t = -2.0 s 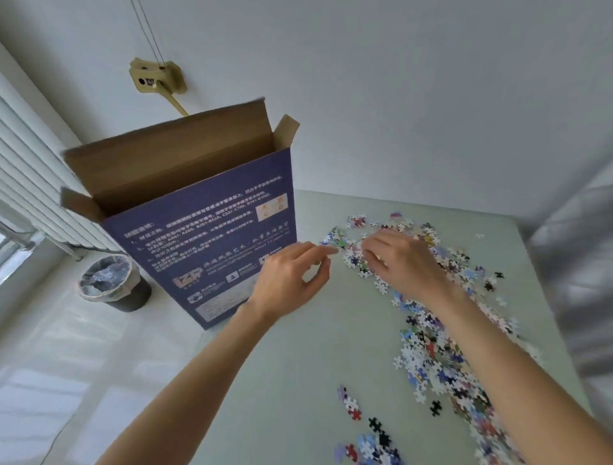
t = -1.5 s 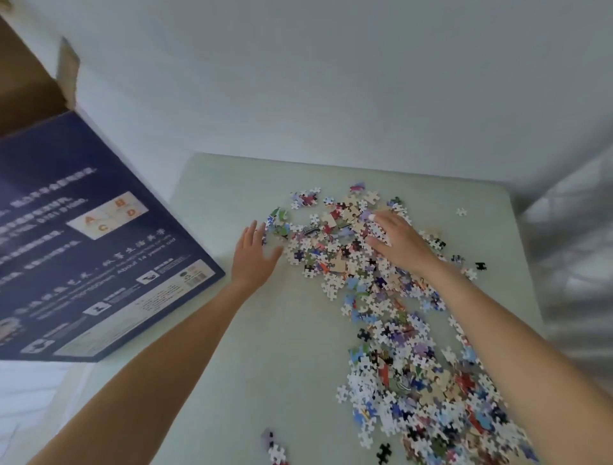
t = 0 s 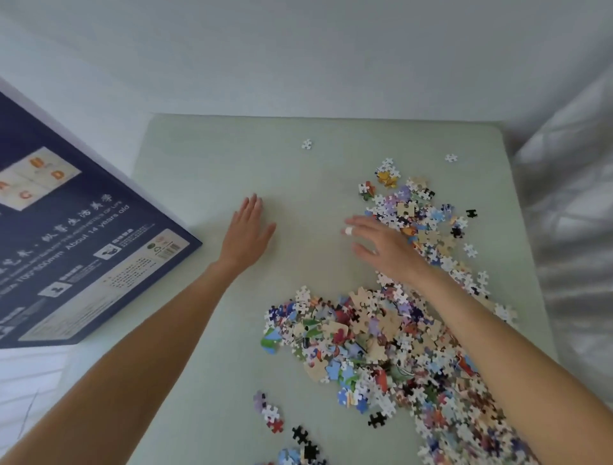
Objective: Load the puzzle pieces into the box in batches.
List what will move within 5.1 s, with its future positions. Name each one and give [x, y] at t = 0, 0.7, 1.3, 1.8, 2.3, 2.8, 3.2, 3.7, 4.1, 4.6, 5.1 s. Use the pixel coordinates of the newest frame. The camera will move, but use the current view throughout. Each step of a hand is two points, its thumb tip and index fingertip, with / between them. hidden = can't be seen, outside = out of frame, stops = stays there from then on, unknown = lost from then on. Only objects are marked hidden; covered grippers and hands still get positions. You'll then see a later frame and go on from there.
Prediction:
blue cardboard puzzle box: [62, 235] [62, 235] [62, 235] [62, 235] [62, 235] [62, 235] [62, 235] [62, 235] [62, 235] [155, 145] [325, 156]
pile of loose puzzle pieces: [397, 340] [398, 343] [399, 350] [389, 353] [384, 360] [355, 379] [367, 388] [367, 369] [375, 374] stops
left hand: [272, 222]/[258, 197] [297, 217]/[290, 193] [364, 224]/[367, 206] [377, 199]/[373, 177] [367, 300]/[370, 271] [297, 330]/[297, 293] [291, 390]/[300, 345] [187, 365]/[192, 340] outside [91, 297]/[41, 247] [230, 230]/[214, 203]
right hand: [350, 242]/[341, 226] [347, 170]/[344, 154] [377, 258]/[363, 248] [444, 172]/[445, 156] [377, 302]/[374, 272] [379, 275]/[385, 248] [318, 359]/[314, 329] [257, 374]/[261, 342] [104, 263]/[130, 188] [232, 204]/[246, 149] [397, 248]/[424, 215]

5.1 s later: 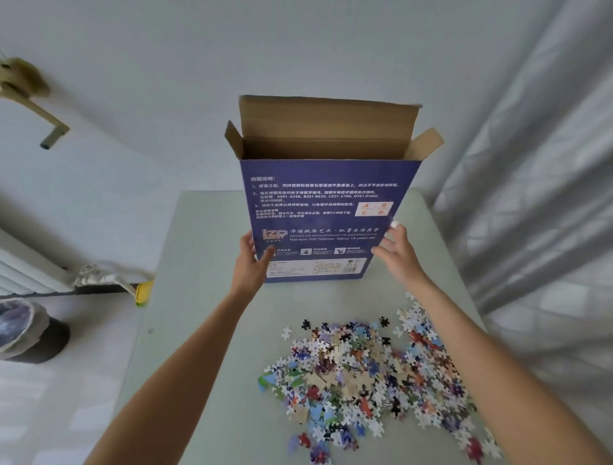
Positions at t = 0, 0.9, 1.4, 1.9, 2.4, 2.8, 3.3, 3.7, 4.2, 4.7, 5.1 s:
handful of puzzle pieces: hidden hidden [303, 346] [290, 340] [298, 211] [318, 140] hidden hidden hidden hidden hidden
handful of puzzle pieces: hidden hidden [345, 340] [347, 339] [368, 227] [361, 125] [344, 132] hidden hidden hidden hidden
left hand: [274, 246]/[260, 234] [325, 374]/[320, 327] [306, 344]/[301, 333] [286, 343]/[285, 340] [302, 219]/[305, 209] [307, 139]/[304, 137] [312, 156]/[315, 152] [309, 153]/[313, 150] [311, 289]/[314, 286] [319, 394]/[317, 347] [304, 372]/[307, 349]
right hand: [370, 245]/[380, 226] [335, 364]/[332, 324] [342, 346]/[341, 327] [342, 342]/[339, 327] [355, 229]/[351, 213] [358, 129]/[347, 112] [333, 132]/[326, 121] [336, 134]/[331, 127] [350, 324]/[342, 301] [332, 378]/[342, 344] [343, 357]/[345, 336]

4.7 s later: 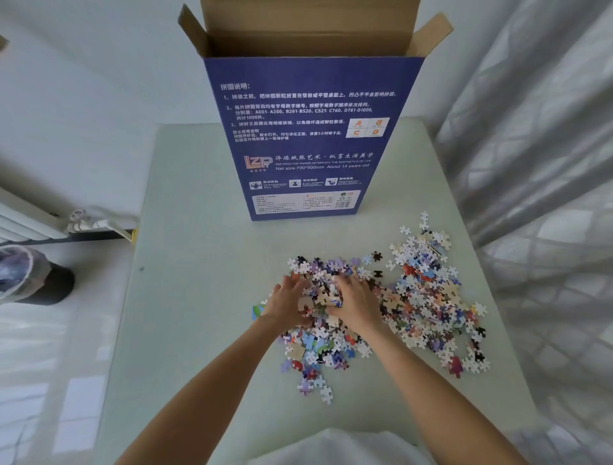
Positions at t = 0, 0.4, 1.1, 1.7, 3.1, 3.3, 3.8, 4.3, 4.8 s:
handful of puzzle pieces: hidden [294, 292] [280, 28] hidden hidden hidden hidden hidden hidden
handful of puzzle pieces: hidden [339, 285] [385, 18] [347, 14] hidden hidden hidden hidden hidden
handful of puzzle pieces: hidden hidden hidden hidden hidden hidden [314, 297] [295, 196] outside
handful of puzzle pieces: hidden hidden hidden hidden hidden hidden [339, 301] [366, 220] outside
left hand: [311, 322]/[310, 280] [296, 303]/[299, 283] [282, 25]/outside [292, 16]/outside [315, 335]/[313, 274] [318, 329]/[315, 281] [316, 299]/[317, 281] [293, 203]/[296, 189] outside
right hand: [323, 308]/[334, 277] [334, 288]/[337, 269] [369, 28]/outside [330, 8]/outside [322, 331]/[330, 284] [324, 321]/[335, 291] [334, 304]/[335, 290] [351, 226]/[350, 210] outside

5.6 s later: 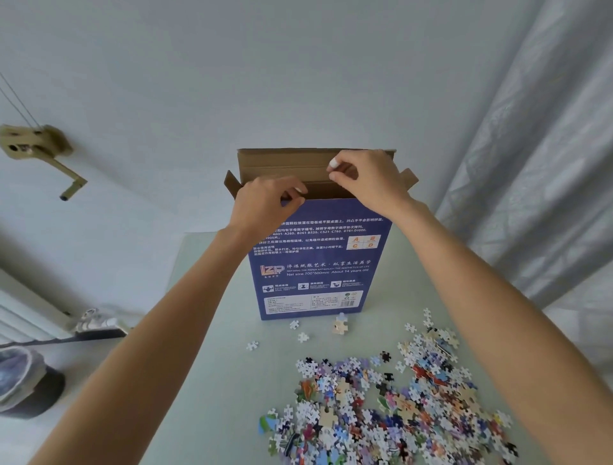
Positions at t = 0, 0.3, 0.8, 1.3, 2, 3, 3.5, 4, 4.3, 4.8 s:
handful of puzzle pieces: hidden hidden hidden hidden [298, 412] [292, 267] [294, 176] hidden hidden hidden
handful of puzzle pieces: hidden hidden hidden hidden [325, 410] [358, 282] [345, 155] hidden hidden hidden
left hand: [301, 195]/[304, 190] [301, 248]/[301, 243] [274, 359]/[256, 335] [321, 454]/[314, 374] [304, 427]/[298, 393] [301, 274]/[297, 253] [302, 185]/[296, 162] [295, 179]/[294, 177] [293, 247]/[296, 241] [306, 443]/[283, 385]
right hand: [331, 172]/[330, 170] [343, 269]/[338, 261] [337, 340]/[339, 318] [335, 454]/[328, 386] [319, 431]/[319, 387] [347, 299]/[343, 275] [336, 167]/[342, 151] [325, 174]/[324, 169] [345, 264]/[341, 258] [339, 444]/[355, 396]

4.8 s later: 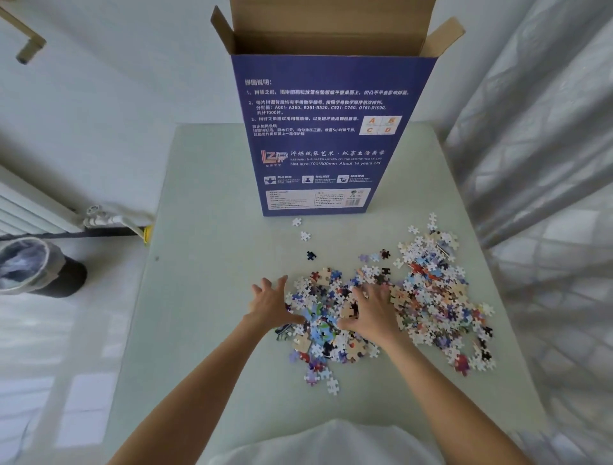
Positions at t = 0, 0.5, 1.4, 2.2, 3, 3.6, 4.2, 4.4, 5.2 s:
handful of puzzle pieces: hidden [317, 303] [288, 298] outside hidden hidden hidden hidden hidden
handful of puzzle pieces: hidden [337, 309] [344, 278] [371, 9] [374, 6] hidden hidden hidden hidden
handful of puzzle pieces: hidden hidden hidden hidden hidden hidden hidden [315, 319] [303, 327]
left hand: [305, 319]/[285, 274] [328, 320]/[320, 282] [290, 305]/[291, 295] outside [318, 35]/[321, 29] [327, 124]/[330, 116] [322, 319]/[309, 275] [323, 341]/[315, 289] [308, 333]/[305, 317]
right hand: [335, 322]/[352, 286] [327, 323]/[341, 303] [353, 277]/[352, 276] [368, 13]/outside [349, 23]/[367, 8] [344, 146]/[344, 137] [354, 319]/[375, 291] [328, 343]/[341, 301] [341, 332]/[351, 305]

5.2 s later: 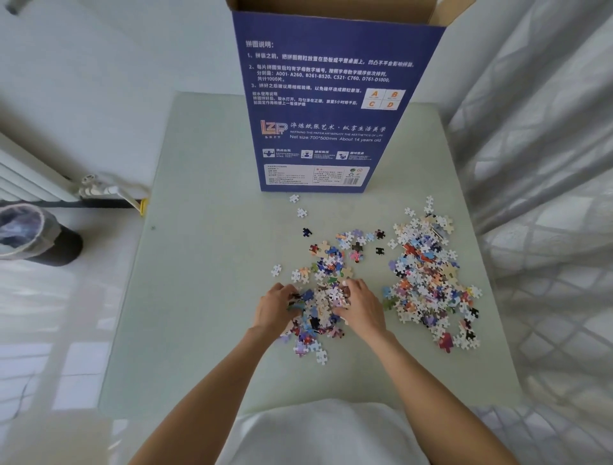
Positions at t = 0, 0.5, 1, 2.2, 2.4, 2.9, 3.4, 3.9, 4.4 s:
pile of loose puzzle pieces: [388, 283] [388, 283] [388, 283] [388, 283] [388, 283] [388, 283] [388, 283] [425, 256] [428, 301]
handful of puzzle pieces: [295, 300] [286, 298] [302, 163] hidden hidden hidden hidden hidden hidden
handful of puzzle pieces: [338, 297] [351, 291] [393, 169] outside hidden hidden hidden hidden hidden
left hand: [300, 306]/[297, 291] [293, 300]/[290, 297] [313, 168]/[311, 158] [313, 11]/[316, 11] [312, 8]/[316, 9] [313, 187]/[317, 180] [310, 220]/[301, 195] [323, 297]/[316, 255] [325, 318]/[315, 276]
right hand: [332, 307]/[344, 282] [350, 296]/[351, 277] [379, 180]/[379, 155] outside outside [365, 215]/[359, 203] [368, 237]/[378, 217] [327, 319]/[328, 267] [329, 316]/[334, 277]

